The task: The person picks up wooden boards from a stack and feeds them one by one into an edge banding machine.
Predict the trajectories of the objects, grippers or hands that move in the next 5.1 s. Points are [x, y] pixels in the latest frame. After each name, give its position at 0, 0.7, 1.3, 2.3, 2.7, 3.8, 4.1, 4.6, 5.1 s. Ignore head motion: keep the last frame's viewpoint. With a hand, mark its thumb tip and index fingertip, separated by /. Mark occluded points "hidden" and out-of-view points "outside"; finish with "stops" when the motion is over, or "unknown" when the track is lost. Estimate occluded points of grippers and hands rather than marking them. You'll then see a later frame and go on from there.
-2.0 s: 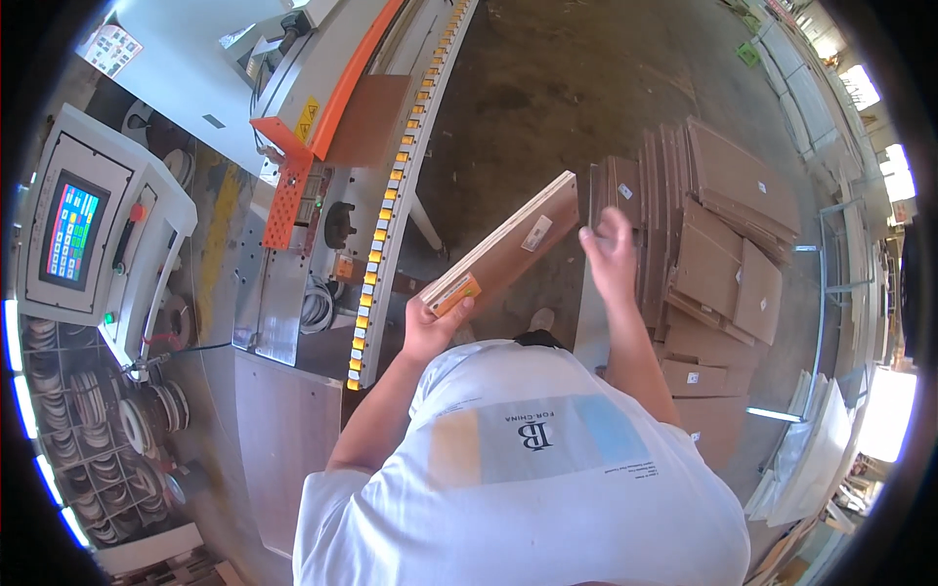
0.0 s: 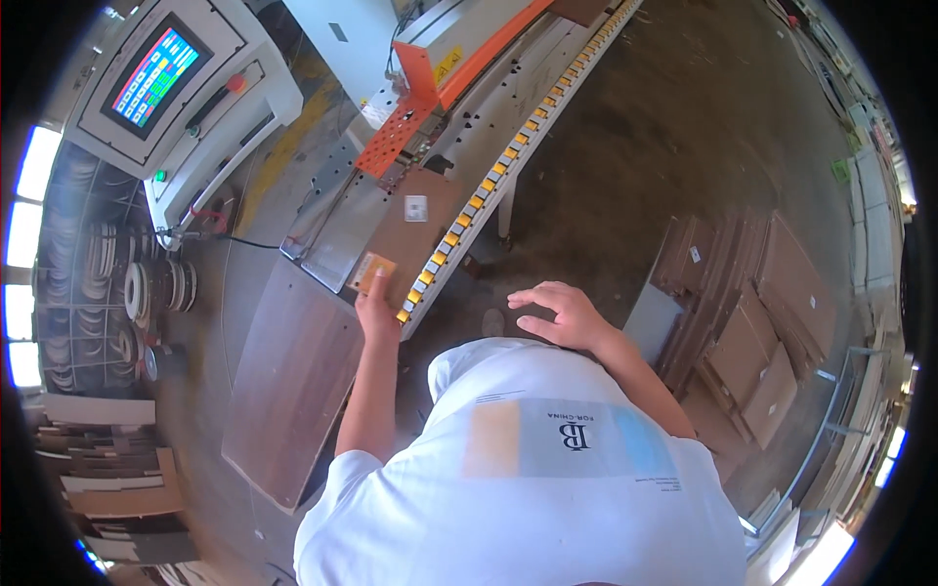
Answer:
narrow brown board with orange sticker: [406, 234] [356, 210] [414, 153] hidden hidden hidden hidden hidden hidden
narrow brown board with white label: [702, 447] [702, 447] [702, 447] [699, 450] [691, 441] [653, 322] [509, 270] [354, 208] [353, 195]
left hand: [380, 270]/[382, 267] [353, 260]/[348, 246] [385, 193]/[380, 182] [537, 347]/[545, 338] [554, 334]/[554, 328] [558, 326]/[574, 293] [453, 312]/[446, 279] [361, 249]/[348, 231] [356, 235]/[344, 222]
right hand: [525, 323]/[515, 302] [560, 333]/[562, 318] [586, 369]/[591, 363] [657, 429]/[648, 448] [639, 414]/[631, 447] [637, 323]/[637, 314] [644, 287]/[635, 282] [577, 322]/[576, 317] [591, 361]/[595, 356]

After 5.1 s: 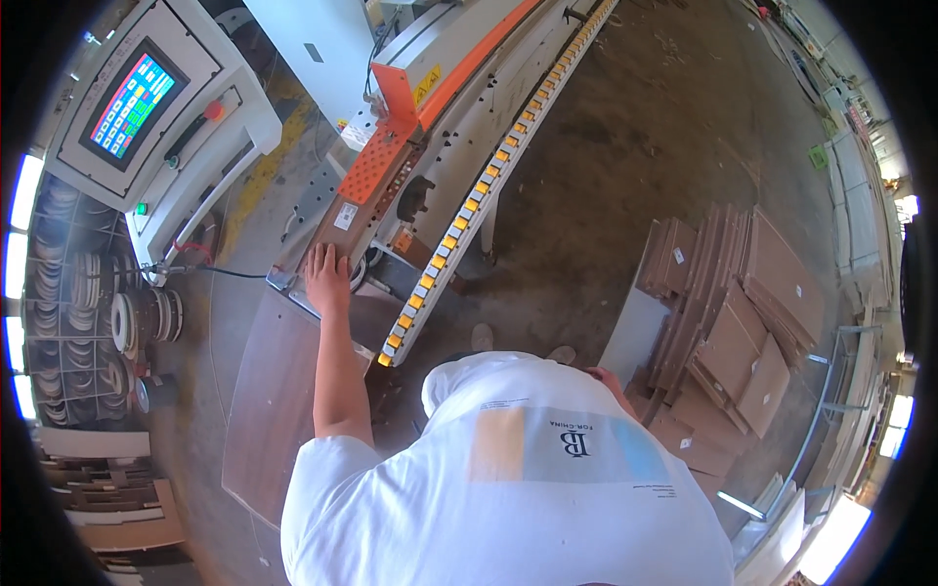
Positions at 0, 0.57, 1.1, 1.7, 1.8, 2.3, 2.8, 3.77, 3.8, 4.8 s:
narrow brown board with white label: [359, 205] [436, 179] hidden hidden hidden hidden hidden hidden hidden hidden
square brown board: [762, 385] [762, 385] [762, 385] [771, 391] [772, 384] [732, 409] [723, 349] [404, 266] [400, 264] [481, 201]
left hand: [342, 258]/[330, 245] [376, 219]/[361, 202] [571, 362]/[575, 352] [525, 354]/[522, 345] [533, 358]/[529, 350] [578, 347]/[573, 340] [625, 369]/[639, 343] [427, 347]/[415, 315] [424, 344]/[411, 312] [438, 270]/[426, 231]
right hand: [583, 376]/[585, 371] [586, 378]/[586, 377] [677, 404]/[669, 406] [728, 409]/[722, 410] [724, 401]/[718, 403] [694, 445]/[689, 437] [685, 397]/[685, 388] [454, 301]/[449, 301] [452, 306]/[449, 305] [592, 389]/[585, 396]

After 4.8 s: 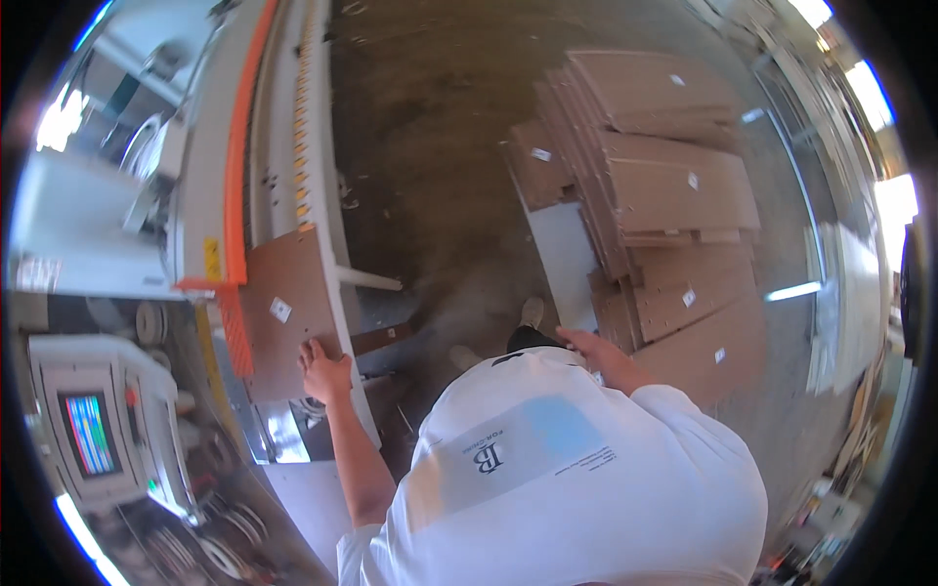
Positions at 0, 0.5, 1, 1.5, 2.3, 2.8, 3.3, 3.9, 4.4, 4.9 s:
square brown board: [290, 315] [231, 143] stops
short brown board with orange sticker: hidden [668, 244] [667, 247] [630, 268] [388, 324] [268, 380] [264, 382] [260, 350] [257, 305] hidden
left hand: [343, 358]/[311, 340] [407, 291]/[393, 274] [572, 272]/[567, 269] [587, 291]/[592, 260] [412, 373]/[379, 358] [298, 401]/[280, 396] [292, 398]/[275, 395] [285, 373]/[271, 369] [286, 319]/[264, 315] [540, 249]/[539, 250]
right hand: [558, 331]/[560, 339] [641, 233]/[628, 236] [645, 242]/[638, 249] [620, 283]/[614, 284] [497, 334]/[495, 323] [516, 334]/[518, 322] [524, 337]/[526, 325] [532, 341]/[536, 330] [559, 346]/[561, 338] [631, 296]/[626, 298]

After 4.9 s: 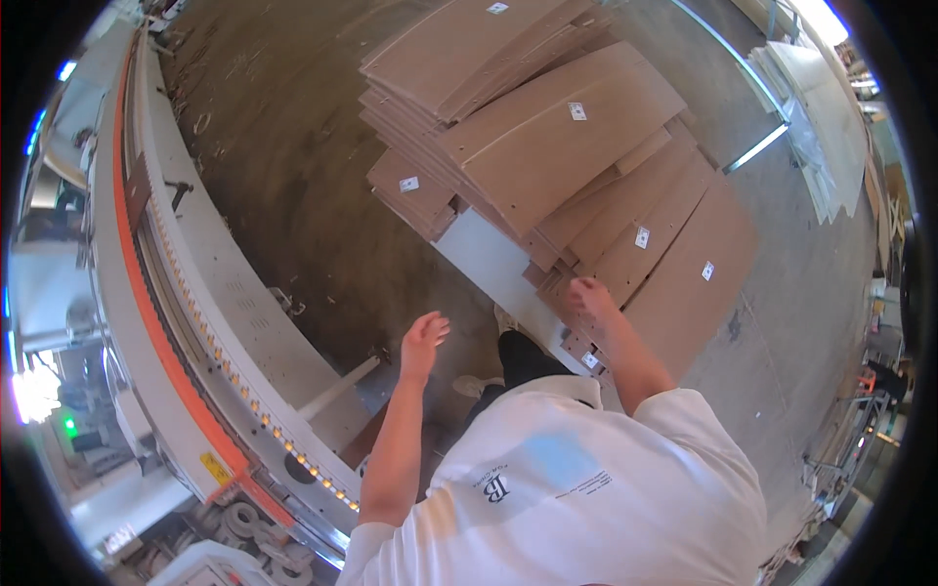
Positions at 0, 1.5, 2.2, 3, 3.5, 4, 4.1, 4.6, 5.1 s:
large grooved brown board: [567, 129] [551, 150] [491, 230] [377, 542] [378, 577] [357, 580] [350, 578] [319, 557] [155, 465]
medium rectangular brown board: hidden [604, 170] [577, 213] [396, 468] [379, 524] [353, 512] [347, 504] [352, 479] [359, 444]
left hand: [435, 320]/[439, 314] [483, 252]/[479, 250] [393, 339]/[407, 341] [472, 570]/[478, 561] [491, 585]/[504, 574] [474, 576]/[483, 571] [467, 573]/[477, 568] [427, 557]/[438, 551] [360, 534]/[350, 532]
right hand: [572, 282]/[569, 284] [611, 204]/[608, 208] [592, 234]/[582, 230] [411, 473]/[414, 460] [388, 529]/[401, 510] [360, 514]/[370, 502] [353, 506]/[364, 492] [362, 483]/[362, 469] [394, 462]/[383, 452]

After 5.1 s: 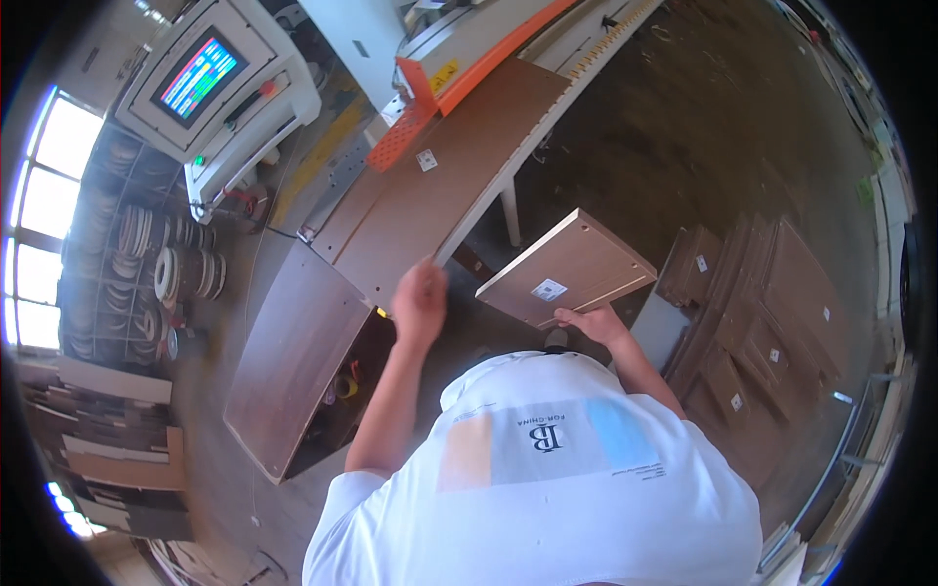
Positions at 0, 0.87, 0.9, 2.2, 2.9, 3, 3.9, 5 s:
medium rectangular brown board: [566, 271] [590, 246] [576, 246] [363, 208] [391, 177] [395, 172] [401, 167] [436, 133]
left hand: [439, 278]/[435, 264] [533, 297]/[531, 284] [530, 298]/[528, 286] [368, 250]/[360, 232] [392, 213]/[386, 196] [396, 208]/[391, 193] [397, 205]/[393, 190] [421, 165]/[420, 150]
right hand: [559, 313]/[557, 296] [587, 288]/[584, 268] [572, 291]/[569, 270] [557, 330]/[561, 325] [571, 360]/[575, 358] [572, 363]/[577, 361] [568, 367]/[571, 371] [573, 387]/[575, 389]

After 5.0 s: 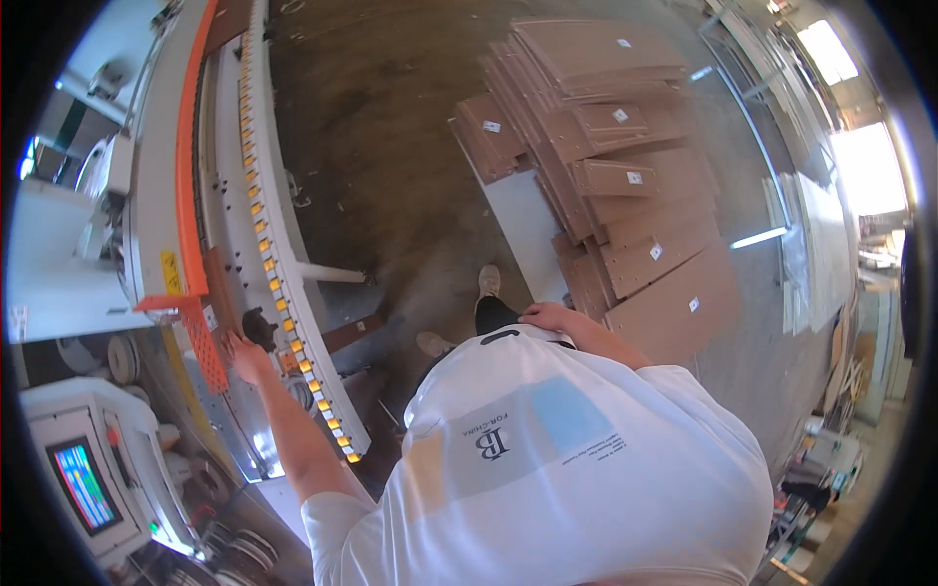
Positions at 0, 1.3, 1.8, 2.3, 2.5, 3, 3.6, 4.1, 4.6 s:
small brown board with white label: [619, 179] [609, 182] [545, 180] [362, 303] [285, 358] [230, 393] [228, 386] [217, 342] hidden
small grooved brown board with white label: hidden [563, 208] [499, 165] [441, 251] [427, 263] [429, 268] [431, 271] [438, 271] [419, 268]
left hand: [244, 337]/[229, 329] [472, 299]/[470, 293] [517, 270]/[488, 209] [402, 351]/[352, 319] [336, 387]/[293, 373] [266, 403]/[250, 402] [262, 402]/[251, 399] [248, 348]/[228, 346] [424, 344]/[382, 315]
right hand: [519, 321]/[523, 318] [591, 210]/[579, 207] [507, 263]/[493, 232] [427, 284]/[419, 265] [426, 281]/[421, 267] [430, 286]/[429, 271] [430, 288]/[431, 276] [436, 290]/[434, 278] [416, 298]/[407, 283]

